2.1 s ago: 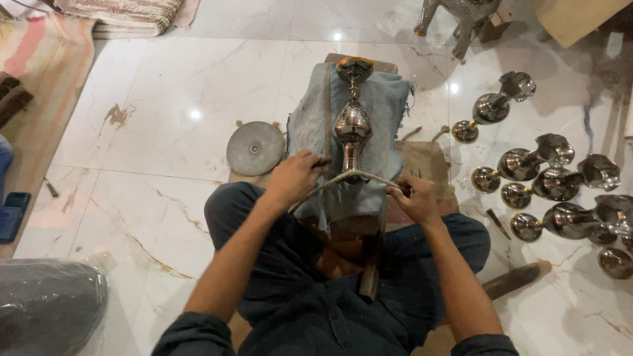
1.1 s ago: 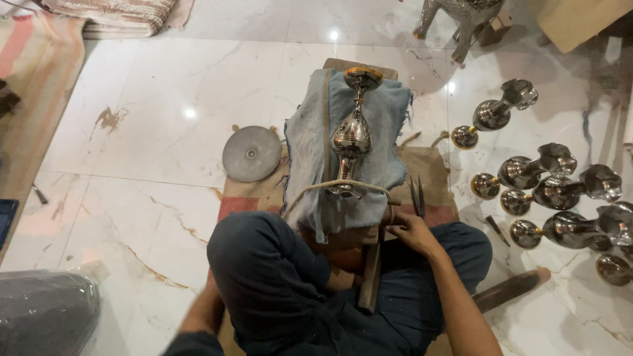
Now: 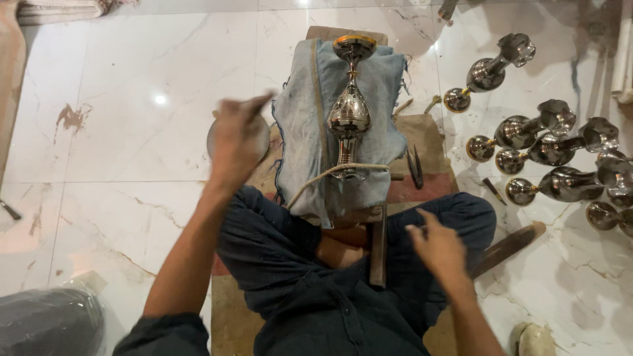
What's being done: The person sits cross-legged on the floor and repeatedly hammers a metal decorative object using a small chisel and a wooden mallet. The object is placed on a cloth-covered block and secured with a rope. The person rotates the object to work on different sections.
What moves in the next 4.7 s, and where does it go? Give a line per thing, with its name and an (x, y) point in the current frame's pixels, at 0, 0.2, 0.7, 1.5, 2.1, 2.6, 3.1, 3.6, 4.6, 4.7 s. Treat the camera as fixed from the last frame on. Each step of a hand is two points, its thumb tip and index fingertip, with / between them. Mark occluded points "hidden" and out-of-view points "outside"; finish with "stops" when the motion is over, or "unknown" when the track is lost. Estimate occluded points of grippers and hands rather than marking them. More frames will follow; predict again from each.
small chisel: (257, 103) (340, 79) (396, 97) (396, 109) (396, 104) (391, 111) (384, 90) (388, 108) (394, 112) (395, 113)
flat wooden mallet stick: (378, 249) (380, 245) (479, 188) (498, 125) (486, 124) (483, 119) (509, 106) (524, 109) (553, 127) (473, 123)
left hand: (255, 125)/(266, 97) (351, 96)/(347, 75) (383, 119)/(398, 89) (381, 124)/(399, 101) (379, 121)/(399, 89) (377, 128)/(397, 98) (378, 112)/(390, 80) (376, 127)/(395, 97) (381, 128)/(402, 102) (382, 129)/(402, 101)
right hand: (407, 226)/(419, 208) (362, 236)/(383, 201) (426, 214)/(454, 200) (454, 171)/(493, 138) (455, 175)/(510, 132) (457, 161)/(489, 133) (468, 163)/(513, 123) (467, 155)/(493, 130) (497, 133)/(516, 135) (490, 144)/(514, 137)

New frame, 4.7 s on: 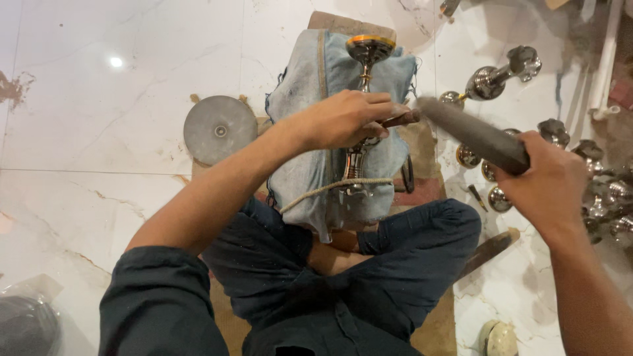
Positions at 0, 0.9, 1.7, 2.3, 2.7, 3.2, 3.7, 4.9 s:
small chisel: (400, 120) (390, 110) (360, 124) (373, 116) (357, 117) (355, 107) (350, 118) (363, 53)
flat wooden mallet stick: (477, 137) (542, 98) (483, 138) (577, 127) (479, 85) (479, 87) (445, 103) (419, 127)
left hand: (384, 136)/(409, 109) (380, 130)/(396, 100) (367, 134)/(368, 113) (366, 133)/(385, 106) (360, 133)/(359, 118) (362, 127)/(366, 102) (357, 136)/(357, 124) (384, 69)/(374, 45)
right hand: (488, 157)/(511, 152) (504, 149)/(531, 147) (493, 154)/(512, 132) (503, 139)/(527, 133) (486, 142)/(510, 119) (498, 144)/(533, 123) (484, 143)/(503, 117) (391, 157)/(400, 143)

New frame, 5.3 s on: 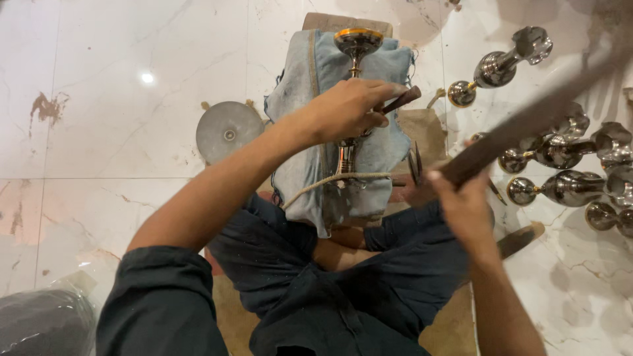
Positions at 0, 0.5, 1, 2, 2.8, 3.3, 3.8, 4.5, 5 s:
small chisel: (400, 101) (397, 105) (388, 109) (381, 108) (376, 108) (374, 98) (356, 111) (350, 104) (344, 108)
flat wooden mallet stick: (519, 127) (450, 126) (457, 139) (473, 123) (492, 89) (522, 88) (435, 119) (575, 88) (424, 132)
left hand: (385, 124)/(408, 88) (383, 124)/(405, 92) (379, 127)/(390, 100) (379, 126)/(386, 104) (378, 126)/(383, 102) (373, 119)/(382, 94) (360, 128)/(359, 113) (358, 124)/(358, 109) (358, 124)/(352, 110)
right hand: (436, 172)/(469, 142) (458, 205)/(478, 166) (467, 217)/(495, 170) (478, 202)/(517, 156) (486, 189)/(535, 131) (524, 205)/(575, 160) (473, 202)/(510, 143) (500, 183)/(555, 142) (459, 198)/(488, 136)

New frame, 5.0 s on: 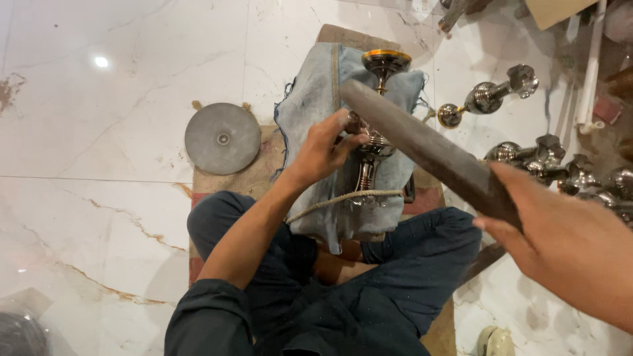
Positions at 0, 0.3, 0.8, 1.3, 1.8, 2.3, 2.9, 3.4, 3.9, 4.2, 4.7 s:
small chisel: (353, 123) (300, 103) (338, 76) (401, 113) (403, 121) (396, 127) (401, 115) (392, 121) (389, 111) (389, 117) (375, 118)
flat wooden mallet stick: (435, 153) (472, 114) (427, 127) (512, 164) (537, 126) (458, 135) (552, 157) (462, 122) (567, 92) (536, 97) (460, 119)
left hand: (366, 139)/(361, 125) (327, 103)/(320, 94) (358, 77)/(346, 62) (391, 134)/(406, 102) (389, 138)/(414, 111) (387, 141)/(400, 116) (391, 134)/(409, 103) (388, 138)/(398, 112) (387, 132)/(395, 104) (386, 137)/(399, 108) (381, 134)/(383, 115)
right hand: (469, 218)/(495, 162) (498, 213)/(540, 172) (389, 169)/(399, 141) (423, 166)/(436, 158) (475, 157)/(490, 150) (495, 162)/(502, 148) (517, 149)/(528, 146) (510, 156)/(525, 148) (507, 147)/(534, 142) (495, 138)/(519, 125) (513, 154)/(535, 140)

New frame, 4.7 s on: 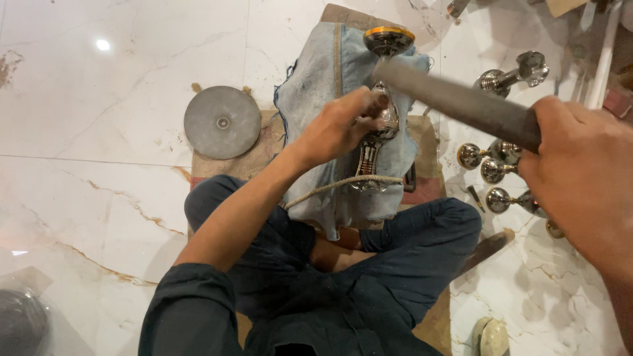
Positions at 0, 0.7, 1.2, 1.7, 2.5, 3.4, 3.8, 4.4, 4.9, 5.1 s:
small chisel: (377, 104) (372, 101) (333, 93) (344, 51) (398, 98) (386, 92) (397, 105) (372, 101) (378, 94) (377, 100)
flat wooden mallet stick: (465, 106) (459, 90) (473, 91) (429, 116) (529, 119) (512, 104) (563, 99) (432, 108) (528, 91) (514, 121)
left hand: (383, 120)/(386, 101) (379, 122)/(378, 104) (354, 97)/(347, 81) (363, 55)/(348, 32) (384, 119)/(407, 88) (389, 112)/(396, 77) (387, 125)/(406, 99) (376, 118)/(379, 95) (380, 114)/(389, 84) (379, 121)/(383, 99)
right hand: (518, 143)/(542, 128) (518, 127)/(531, 100) (515, 133)/(537, 120) (388, 153)/(397, 135) (472, 158)/(523, 135) (483, 161)/(549, 107) (491, 153)/(556, 116) (493, 157)/(467, 99) (503, 162)/(569, 108) (491, 160)/(525, 101)

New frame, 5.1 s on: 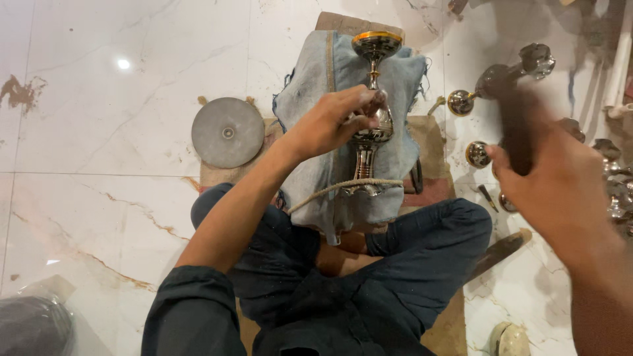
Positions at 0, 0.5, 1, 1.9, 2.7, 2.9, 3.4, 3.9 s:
small chisel: (374, 103) (354, 113) (366, 103) (293, 135) (365, 193) (345, 195) (393, 95) (394, 103)
flat wooden mallet stick: (516, 117) (417, 89) (577, 113) (488, 115) (417, 170) (414, 160) (490, 139) (515, 94)
left hand: (377, 123)/(380, 102) (367, 130)/(362, 113) (372, 124)/(374, 105) (310, 131)/(305, 127) (367, 206)/(374, 184) (347, 207)/(359, 183) (387, 118)/(397, 87) (381, 124)/(397, 94)
right hand: (496, 158)/(526, 97) (468, 148)/(475, 67) (500, 148)/(536, 119) (447, 191)/(471, 173) (378, 190)/(400, 165) (382, 192)/(398, 171) (433, 198)/(475, 162) (470, 152)/(521, 106)

